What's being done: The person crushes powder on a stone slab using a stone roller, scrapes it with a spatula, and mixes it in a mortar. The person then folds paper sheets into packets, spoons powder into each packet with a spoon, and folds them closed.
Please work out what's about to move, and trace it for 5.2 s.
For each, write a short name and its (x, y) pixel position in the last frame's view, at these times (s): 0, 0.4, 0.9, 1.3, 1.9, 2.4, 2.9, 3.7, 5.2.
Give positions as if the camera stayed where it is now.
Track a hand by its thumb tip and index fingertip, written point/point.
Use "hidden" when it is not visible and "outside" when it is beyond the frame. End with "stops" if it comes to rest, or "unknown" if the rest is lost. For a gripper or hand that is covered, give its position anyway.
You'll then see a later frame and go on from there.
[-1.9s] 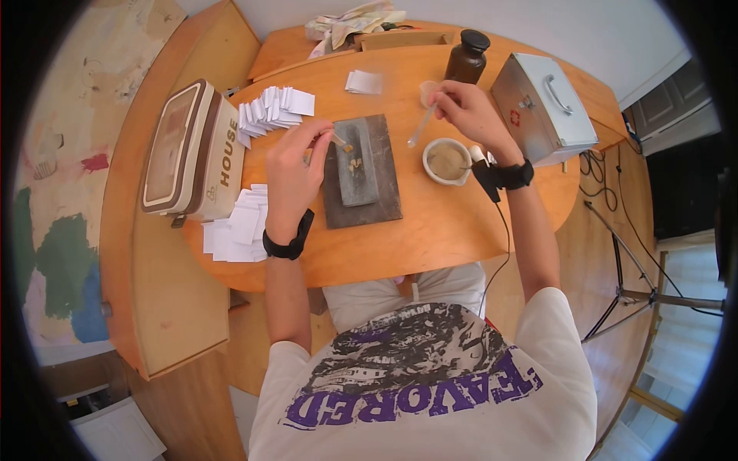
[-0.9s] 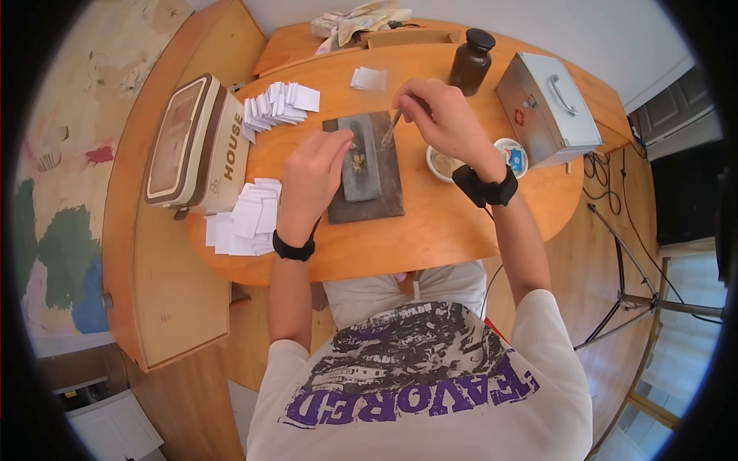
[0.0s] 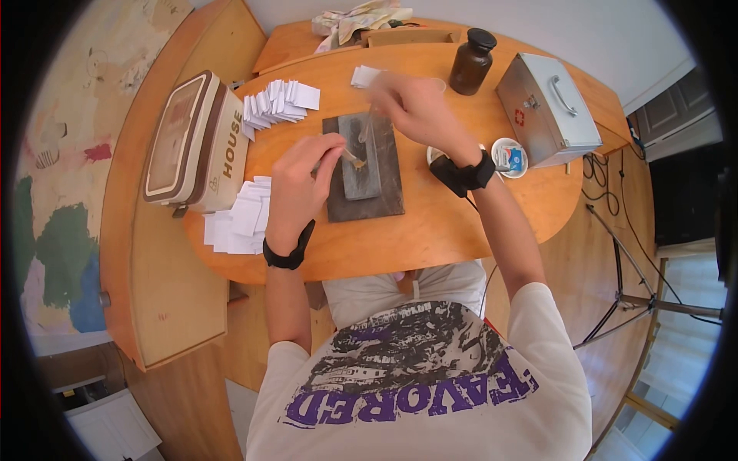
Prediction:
small wooden-handled brush: (349, 157) (350, 151) (353, 146) (350, 149) (345, 142) (338, 146) (347, 144) (333, 154) (365, 163)
thin metal spatula: (367, 124) (360, 134) (361, 135) (361, 134) (363, 132) (443, 120) (455, 142) (418, 150) (383, 180)
left hand: (337, 150)/(338, 140) (340, 135)/(342, 126) (343, 132)/(344, 125) (343, 131)/(343, 124) (329, 128)/(330, 118) (318, 137)/(318, 128) (331, 145)/(331, 136) (310, 162)/(307, 154) (345, 188)/(337, 185)
right hand: (380, 93)/(376, 101) (360, 106)/(358, 112) (359, 107)/(359, 113) (360, 107)/(359, 114) (363, 107)/(364, 115) (458, 100)/(451, 106) (474, 131)/(471, 131) (442, 135)/(436, 135) (381, 190)/(380, 192)

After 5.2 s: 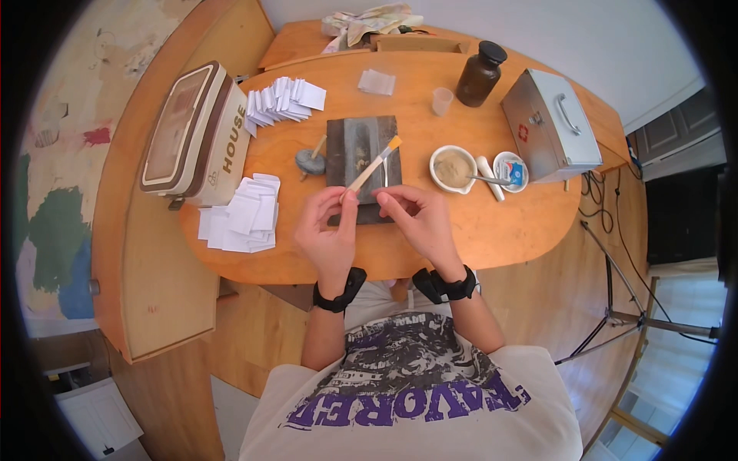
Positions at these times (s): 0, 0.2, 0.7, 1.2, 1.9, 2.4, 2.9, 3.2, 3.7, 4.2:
small wooden-handled brush: (371, 168) (400, 174) (395, 175) (389, 180) stops
stone roller wheel with wooden axle: (310, 161) (310, 161) (310, 161) (306, 165) (328, 155) (358, 155) stops
left hand: (348, 192)/(341, 189) (375, 196)/(369, 192) (306, 184)/(296, 176) (310, 177)/(302, 174) (313, 166)/(312, 161) (341, 161)/(342, 153) (341, 164)/(340, 154) (340, 177)/(336, 158) (309, 209)/(300, 198) (256, 214)/(234, 206)
right hand: (384, 197)/(383, 198) (390, 192)/(384, 194) (397, 186)/(406, 194) (394, 188)/(407, 198) (374, 137)/(377, 119) (384, 153)/(385, 149) (442, 168)/(445, 154) (508, 202)/(509, 207) (505, 185)/(509, 181) (523, 187)/(532, 180)

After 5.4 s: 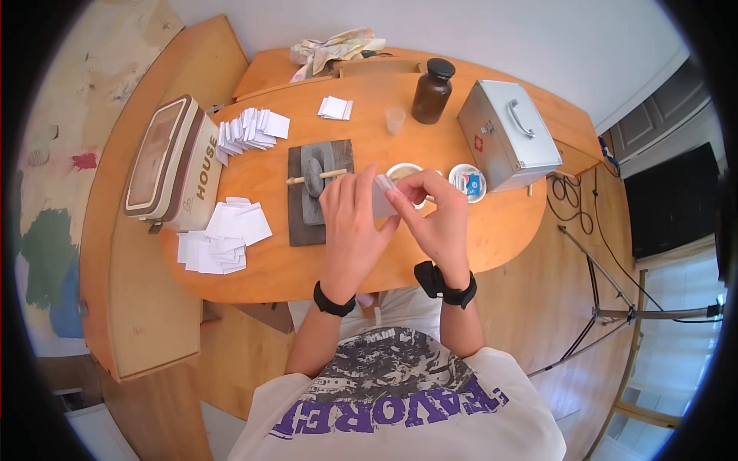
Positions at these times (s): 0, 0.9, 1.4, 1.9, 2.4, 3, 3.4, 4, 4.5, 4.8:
metal spoon: (438, 196) (438, 196) (433, 199) (433, 172) (420, 169) (426, 176) (443, 157) (404, 173) (432, 173) (427, 180)
white paper packet: (383, 197) (373, 200) (361, 181) (367, 182) (368, 186) (373, 190) (383, 181) (378, 180) (370, 177) (372, 178)
left hand: (395, 215)/(375, 168) (379, 212)/(366, 180) (382, 191)/(365, 163) (389, 197)/(372, 167) (389, 201)/(372, 171) (391, 204)/(376, 169) (396, 196)/(384, 162) (392, 189)/(375, 160) (393, 194)/(371, 166) (393, 197)/(373, 167)
right hand: (390, 193)/(402, 190) (370, 215)/(370, 193) (450, 204)/(460, 200) (447, 168)/(449, 165) (432, 175)/(431, 168) (443, 177)/(443, 173) (480, 158)/(469, 157) (428, 182)/(425, 174) (453, 176)/(451, 171) (443, 181)/(443, 177)

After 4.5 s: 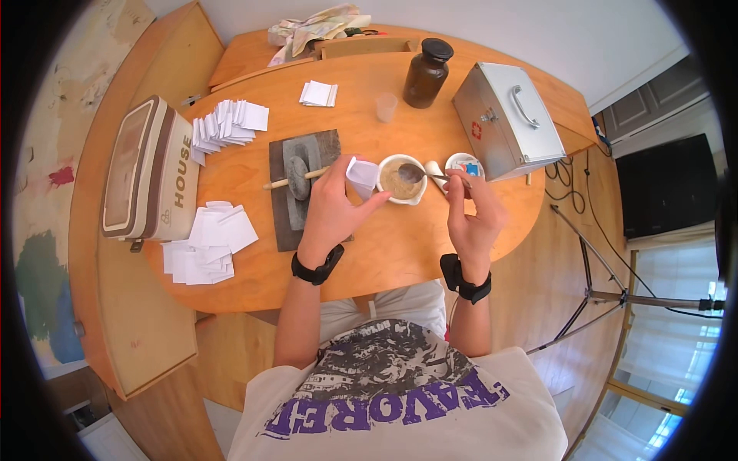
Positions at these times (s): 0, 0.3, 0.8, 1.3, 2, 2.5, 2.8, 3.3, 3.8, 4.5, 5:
metal spoon: (434, 175) (426, 180) (443, 163) (422, 173) (436, 175) (407, 181) (421, 175) (422, 183) (437, 167) (405, 182) (427, 177)
right hand: (456, 177)/(454, 171) (443, 180)/(443, 175) (483, 168)/(471, 163) (448, 188)/(449, 179) (462, 175)/(456, 171) (430, 190)/(430, 182) (446, 189)/(446, 180) (438, 183)/(437, 179) (475, 171)/(464, 166) (439, 191)/(435, 181) (447, 179)/(445, 173)

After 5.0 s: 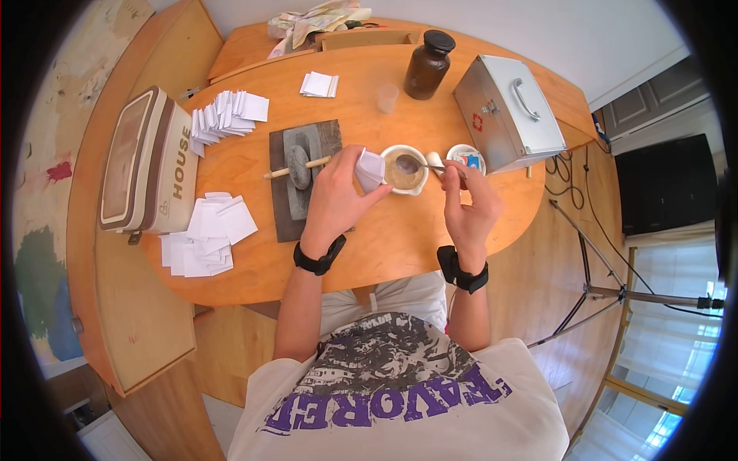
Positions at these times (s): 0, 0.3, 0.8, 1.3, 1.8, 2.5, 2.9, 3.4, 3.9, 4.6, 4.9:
metal spoon: (429, 166) (422, 171) (442, 158) (422, 164) (424, 164) (424, 171) stops
white paper packet: (369, 169) (370, 170) (371, 171) (370, 171) (369, 169) (370, 170) (380, 179) (376, 202) (383, 205) stops
left hand: (388, 185)/(365, 156) (389, 186)/(365, 158) (388, 185)/(365, 157) (388, 185)/(366, 156) (390, 185)/(365, 158) (389, 188)/(366, 155) (403, 207)/(387, 152) (376, 203)/(387, 173) (353, 183)/(364, 174) (362, 190)/(366, 181) (362, 190)/(366, 179)
right hand: (449, 168)/(447, 163) (441, 171)/(441, 167) (477, 161)/(467, 155) (450, 178)/(449, 170) (457, 161)/(446, 160) (453, 173)/(451, 171) (449, 180)/(451, 164) (391, 191)/(387, 191) (396, 180)/(388, 174) (392, 185)/(386, 180) (391, 190)/(383, 182)

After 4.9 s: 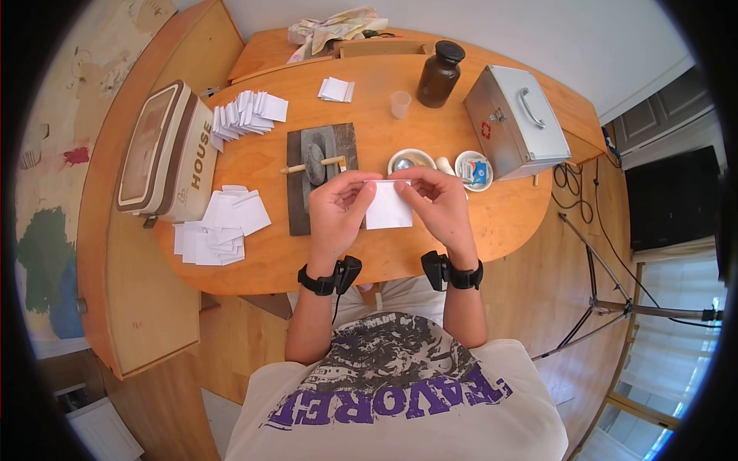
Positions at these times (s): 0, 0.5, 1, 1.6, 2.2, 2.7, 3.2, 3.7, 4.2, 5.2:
white paper packet: (389, 204) (391, 207) (394, 215) (392, 224) (260, 101) (273, 108) stops
white paper packet: (251, 213) (251, 213) (251, 213) (251, 213) (251, 213) (251, 213) (251, 213) (247, 206) (331, 206) (367, 214)
left hand: (372, 185)/(377, 176) (382, 188)/(381, 177) (375, 195)/(379, 190) (380, 209)/(378, 206) (267, 106)/(267, 99) (261, 109)/(261, 103) (241, 184)/(235, 179) (236, 203)/(230, 199) (317, 219)/(316, 217) (365, 225)/(366, 188)
right hand: (400, 187)/(393, 180) (392, 191)/(395, 184) (398, 195)/(399, 195) (401, 200)/(400, 194) (427, 189)/(421, 183) (433, 189)/(428, 185) (426, 189)/(421, 186) (405, 197)/(402, 194) (344, 218)/(344, 205) (388, 210)/(390, 207)

